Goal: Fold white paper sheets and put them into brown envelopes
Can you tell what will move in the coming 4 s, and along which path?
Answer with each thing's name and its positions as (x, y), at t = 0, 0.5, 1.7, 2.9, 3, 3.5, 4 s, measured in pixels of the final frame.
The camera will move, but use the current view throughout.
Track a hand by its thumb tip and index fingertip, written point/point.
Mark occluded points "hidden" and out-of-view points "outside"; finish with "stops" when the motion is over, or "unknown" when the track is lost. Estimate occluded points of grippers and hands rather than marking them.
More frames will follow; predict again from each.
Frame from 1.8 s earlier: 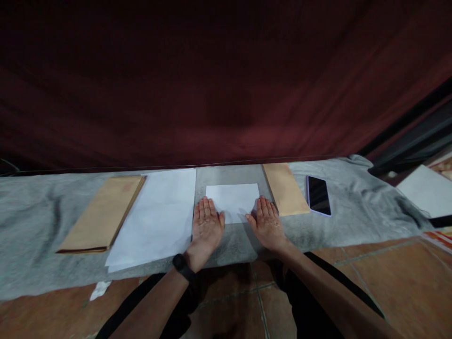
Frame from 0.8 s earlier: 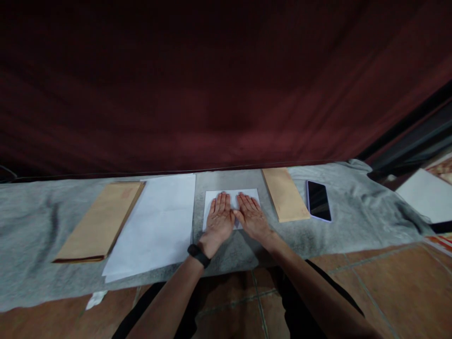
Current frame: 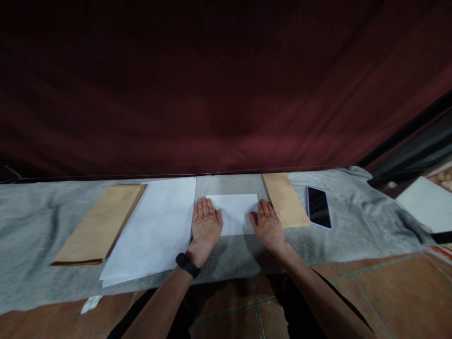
left hand: (219, 212)/(209, 200) (233, 213)/(234, 199) (223, 213)/(217, 199) (234, 243)/(236, 223) (235, 243)/(233, 223) (233, 243)/(223, 220) (234, 242)/(225, 220)
right hand: (251, 215)/(258, 202) (234, 210)/(234, 200) (240, 213)/(249, 197) (236, 244)/(237, 221) (238, 242)/(240, 221) (250, 234)/(256, 215) (253, 229)/(257, 212)

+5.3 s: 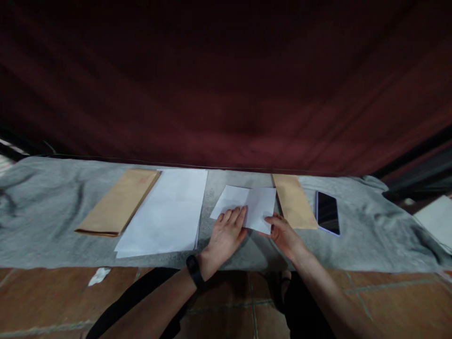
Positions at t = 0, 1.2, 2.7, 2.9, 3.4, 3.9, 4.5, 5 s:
folded white paper sheet: (245, 207) (243, 222) stops
left hand: (242, 227)/(246, 208) (215, 226)/(231, 220) (238, 212)/(239, 198) (236, 209)/(234, 195) (240, 232)/(243, 213) (242, 254)/(239, 228) (250, 266)/(250, 239) (244, 267)/(247, 241)
right hand: (264, 220)/(262, 214) (268, 230)/(259, 230) (240, 207)/(241, 197) (243, 208)/(246, 195) (245, 234)/(247, 214) (253, 253)/(256, 229) (251, 260)/(251, 236) (254, 260)/(255, 234)

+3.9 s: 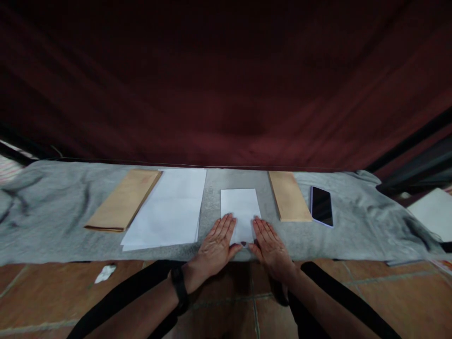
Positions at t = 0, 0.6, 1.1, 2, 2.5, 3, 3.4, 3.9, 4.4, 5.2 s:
folded white paper sheet: (241, 216) (241, 218) (242, 217) (242, 216) (242, 217) (242, 212) (252, 209) (249, 199) (244, 209) (242, 212)
left hand: (240, 246)/(237, 222) (247, 257)/(247, 232) (242, 257)/(244, 234) (235, 248)/(245, 234) (236, 249)/(244, 233) (232, 244)/(246, 224) (236, 216)/(237, 214) (232, 204)/(232, 205) (235, 219)/(234, 212) (228, 218)/(228, 223)
right hand: (250, 245)/(252, 223) (248, 251)/(248, 229) (251, 252)/(252, 227) (261, 247)/(248, 236) (263, 248)/(248, 236) (265, 230)/(254, 226) (272, 207)/(271, 215) (263, 209)/(260, 209) (260, 215)/(257, 210) (256, 221)/(251, 219)

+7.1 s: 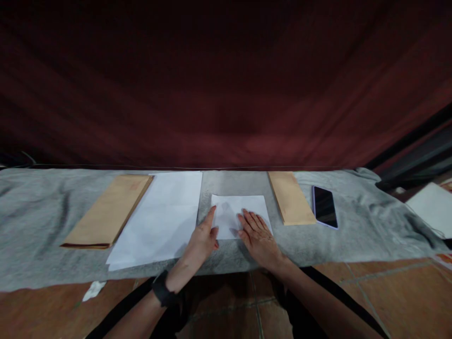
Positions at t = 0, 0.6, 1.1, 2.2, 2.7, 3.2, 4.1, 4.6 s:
left hand: (215, 228)/(213, 209) (254, 239)/(245, 214) (237, 239)/(228, 217) (246, 255)/(232, 227) (239, 244)/(227, 225) (238, 232)/(239, 213) (238, 217)/(237, 201) (235, 213)/(236, 199)
right hand: (241, 232)/(239, 217) (247, 235)/(240, 217) (253, 233)/(255, 213) (249, 253)/(251, 228) (257, 240)/(262, 219) (240, 232)/(240, 214) (245, 214)/(248, 201) (240, 213)/(239, 200)

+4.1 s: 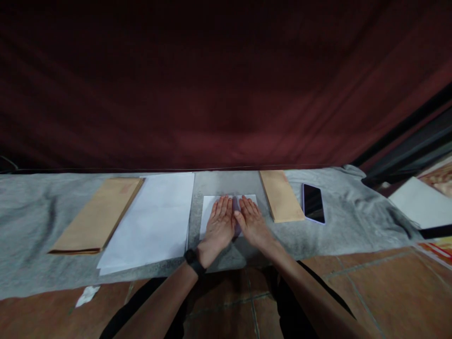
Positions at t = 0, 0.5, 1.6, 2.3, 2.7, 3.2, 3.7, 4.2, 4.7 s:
left hand: (230, 216)/(229, 201) (227, 213)/(229, 199) (220, 211)/(213, 198) (225, 218)/(223, 200) (226, 215)/(229, 201) (226, 212)/(224, 198) (223, 213)/(214, 199) (225, 227)/(224, 208) (227, 237)/(226, 217)
right hand: (237, 214)/(239, 201) (232, 213)/(231, 200) (237, 213)/(245, 197) (232, 216)/(238, 201) (229, 214)/(230, 201) (232, 211)/(237, 198) (240, 213)/(248, 198) (238, 224)/(245, 205) (235, 236)/(241, 214)

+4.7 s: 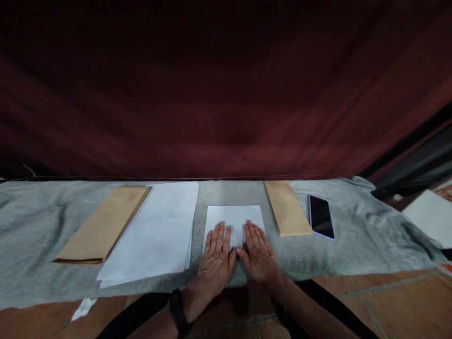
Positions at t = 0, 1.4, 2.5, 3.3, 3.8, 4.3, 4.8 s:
left hand: (231, 250)/(230, 228) (230, 254)/(221, 233) (232, 224)/(233, 209) (223, 227)/(217, 211) (229, 238)/(229, 218) (228, 238)/(226, 219) (225, 237)/(222, 218)
right hand: (239, 250)/(246, 226) (249, 253)/(253, 231) (235, 222)/(239, 209) (244, 224)/(251, 209) (242, 228)/(244, 213) (239, 233)/(242, 215) (245, 231)/(251, 214)

